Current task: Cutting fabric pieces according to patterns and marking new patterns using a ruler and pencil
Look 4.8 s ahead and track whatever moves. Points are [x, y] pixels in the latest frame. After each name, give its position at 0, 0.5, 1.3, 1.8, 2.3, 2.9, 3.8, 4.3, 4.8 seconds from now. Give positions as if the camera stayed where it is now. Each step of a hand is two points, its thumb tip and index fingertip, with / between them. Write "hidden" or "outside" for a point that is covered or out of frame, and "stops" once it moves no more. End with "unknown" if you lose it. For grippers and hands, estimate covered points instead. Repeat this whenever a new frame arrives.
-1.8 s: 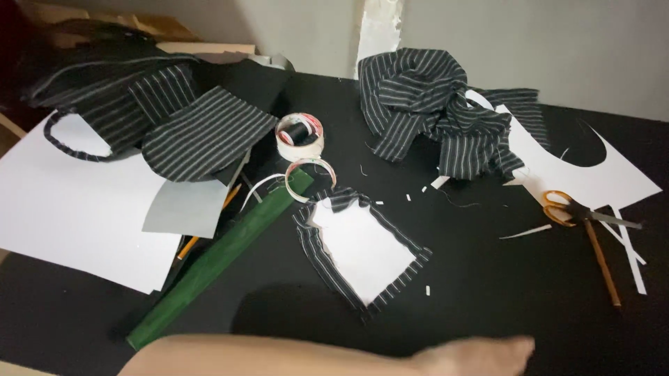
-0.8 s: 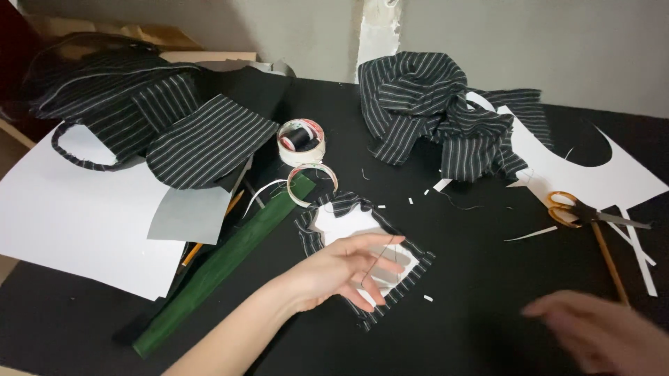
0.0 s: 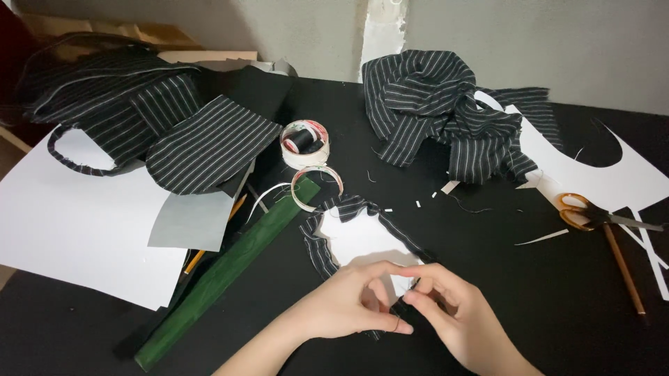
striped fabric piece with white paper pattern: [368, 253] [384, 236] [395, 237] [395, 235] [400, 234] [377, 263] [374, 261] stops
black sewing thread: [401, 284] [415, 266] [406, 241] [418, 234] [418, 231] [394, 283] [379, 267] [370, 258] [368, 256]
left hand: [407, 330]/[417, 283] [403, 326]/[390, 310] [357, 230]/[358, 235] [434, 277]/[418, 228] [415, 296]/[423, 212] [349, 353]/[390, 272] [404, 325]/[396, 292] [415, 323]/[418, 293] [402, 319]/[412, 292]
right hand: [411, 295]/[395, 275] [482, 246]/[473, 254] [593, 211]/[583, 220] [617, 215]/[601, 217] [618, 220]/[602, 219] [603, 250]/[588, 258] [419, 323]/[423, 315] [426, 313]/[430, 316] [427, 311]/[431, 315]

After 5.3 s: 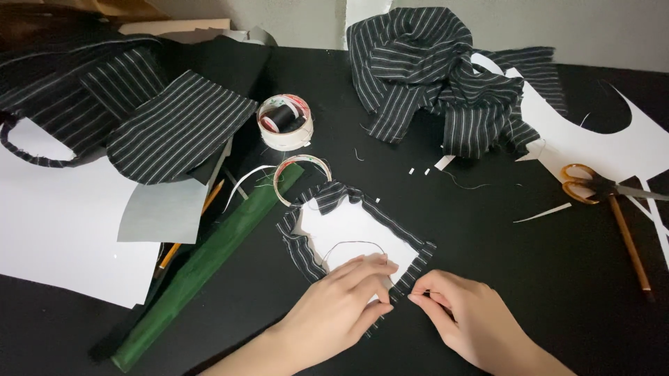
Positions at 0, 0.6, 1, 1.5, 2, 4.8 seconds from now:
black sewing thread: [355, 242] [355, 243] [354, 244] [355, 244] [390, 281] hidden
left hand: [388, 307]/[383, 302] [372, 297]/[374, 293] [362, 293]/[381, 286] [349, 291]/[397, 290] [355, 292]/[396, 290] [410, 324]/[403, 289]
right hand: [417, 300]/[423, 304] [419, 299]/[425, 304] [418, 299]/[424, 304] [420, 297]/[425, 303] [452, 292]/[452, 295] unknown

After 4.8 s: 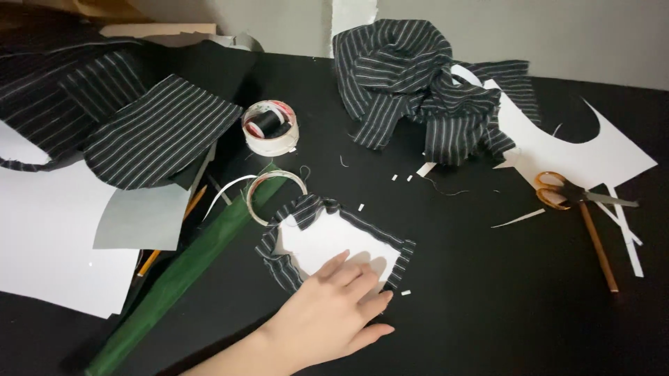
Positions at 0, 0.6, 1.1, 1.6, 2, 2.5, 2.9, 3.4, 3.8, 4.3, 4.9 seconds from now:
striped fabric piece with white paper pattern: [334, 258] [327, 257] [325, 260] [328, 266] [326, 266] stops
orange-handled scissors: [573, 193] [573, 193] [573, 193] [557, 208] [584, 236] [537, 296] [490, 357] [480, 349] [471, 341] [448, 326] [443, 328]
left hand: [389, 332]/[382, 297] [397, 310]/[387, 284] [395, 297]/[389, 297] [398, 296]/[387, 296] [389, 290]/[384, 293] [389, 288]/[389, 279] [389, 286]/[390, 280] [390, 287]/[393, 278] stops

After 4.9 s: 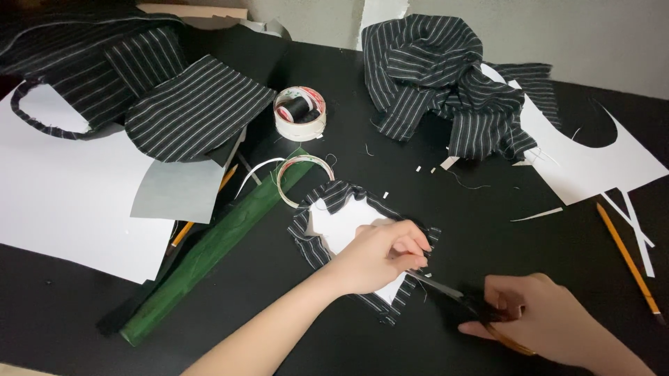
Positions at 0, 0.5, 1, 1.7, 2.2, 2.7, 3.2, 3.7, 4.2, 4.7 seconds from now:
orange-handled scissors: [473, 303] [471, 302] [563, 301] [536, 188] stops
black sewing thread: [426, 258] [427, 258] [428, 247] [431, 229] [429, 225] [440, 226] [438, 226] [438, 229] [427, 242] [415, 263]
left hand: [423, 261]/[425, 253] [424, 261]/[425, 255] [426, 249]/[425, 244] [430, 233]/[426, 227] [429, 221]/[432, 218] [439, 237]/[445, 244] [435, 228]/[442, 227] [442, 240]/[443, 251] [430, 227]/[429, 242] [411, 234]/[419, 244]
right hand: [463, 329]/[499, 323] [463, 327]/[504, 321] [559, 332]/[595, 317] [473, 239]/[469, 234] [431, 232]/[427, 246] [443, 218]/[430, 226] [448, 210]/[430, 205] [440, 216]/[433, 216] [454, 231]/[440, 249] [441, 256]/[435, 280]

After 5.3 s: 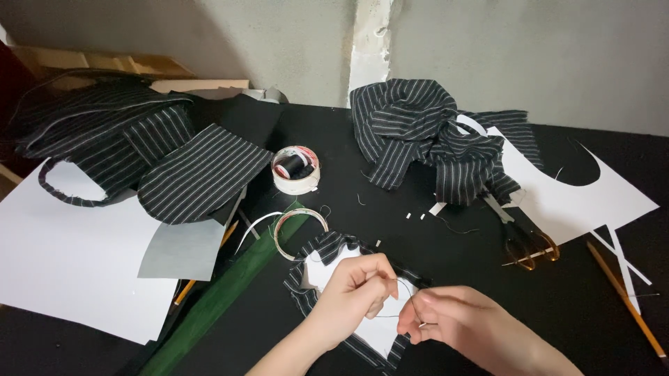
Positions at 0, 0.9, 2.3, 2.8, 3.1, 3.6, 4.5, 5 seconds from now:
black sewing thread: [403, 295] [404, 278] [402, 295] [404, 290] [403, 291] [398, 289] stops
left hand: [381, 289]/[394, 296] [405, 283]/[397, 297] [400, 276]/[399, 291] [396, 276]/[396, 290] [391, 270]/[393, 282] [389, 262]/[387, 276] [383, 256]/[389, 270] [381, 253]/[387, 267]
right hand: [420, 296]/[408, 324] [414, 263]/[405, 263] [405, 297]/[422, 294] [417, 283]/[431, 284] [427, 275]/[439, 274] [413, 285]/[416, 293] [416, 292]/[419, 304] [413, 290]/[411, 301]

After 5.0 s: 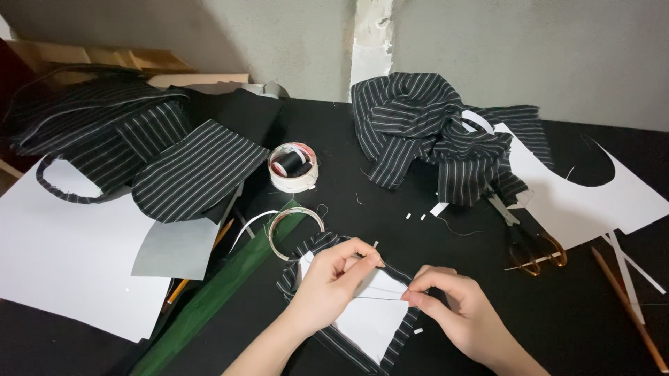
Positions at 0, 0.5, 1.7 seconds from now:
right hand: [408, 296]/[405, 307] [409, 296]/[417, 305] [383, 330]/[386, 302]

